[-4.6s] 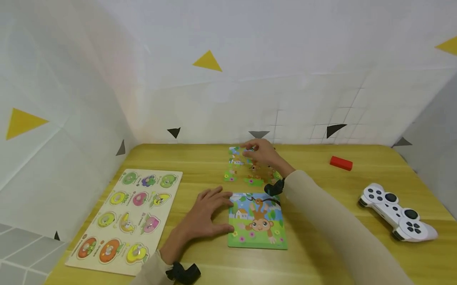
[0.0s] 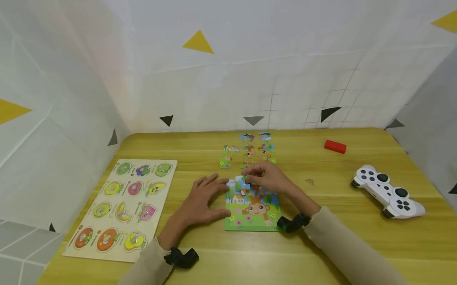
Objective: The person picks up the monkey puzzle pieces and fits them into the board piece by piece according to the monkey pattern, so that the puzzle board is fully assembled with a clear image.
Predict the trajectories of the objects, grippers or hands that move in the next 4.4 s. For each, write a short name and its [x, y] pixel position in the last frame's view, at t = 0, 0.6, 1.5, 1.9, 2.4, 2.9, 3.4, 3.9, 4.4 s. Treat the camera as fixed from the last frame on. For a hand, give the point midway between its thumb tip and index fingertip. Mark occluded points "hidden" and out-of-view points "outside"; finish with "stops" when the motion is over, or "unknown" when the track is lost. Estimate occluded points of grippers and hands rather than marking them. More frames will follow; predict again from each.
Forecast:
right hand: [248, 177] [245, 187] [243, 191] [242, 192] [241, 192] [241, 191] [242, 189] [247, 182] [252, 173]

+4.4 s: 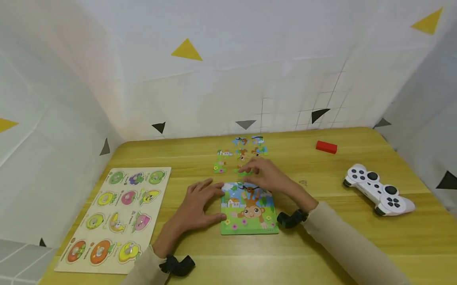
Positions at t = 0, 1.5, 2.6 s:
right hand: [246, 177] [252, 141] [247, 141]

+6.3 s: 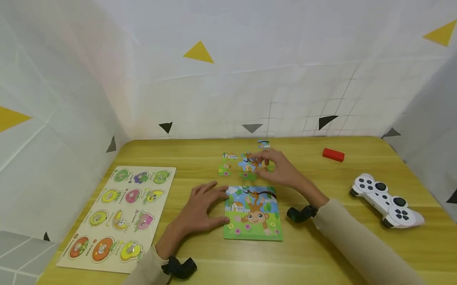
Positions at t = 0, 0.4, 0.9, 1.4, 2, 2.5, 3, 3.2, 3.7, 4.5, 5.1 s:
puzzle edge piece with monkey tail on branch: [250, 165] [249, 177] [249, 192] stops
right hand: [257, 165] [258, 178] [259, 192] [258, 195] [258, 196] [256, 195] [252, 201] [252, 202] [252, 201] [254, 196] [267, 175]

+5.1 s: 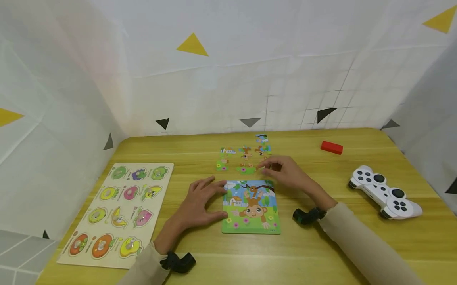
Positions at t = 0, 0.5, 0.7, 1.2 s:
right hand: [265, 170] [274, 153] [274, 147] [271, 139]

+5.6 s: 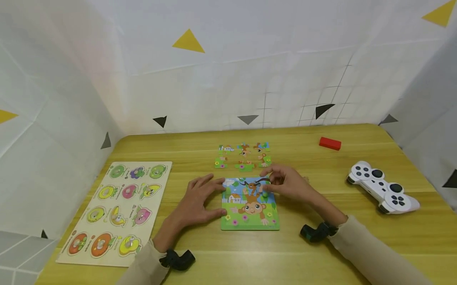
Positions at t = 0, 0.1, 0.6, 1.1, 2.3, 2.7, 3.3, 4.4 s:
right hand: [267, 183] [266, 184] [266, 185] [265, 186] [262, 190] [262, 189] [262, 188] [256, 173]

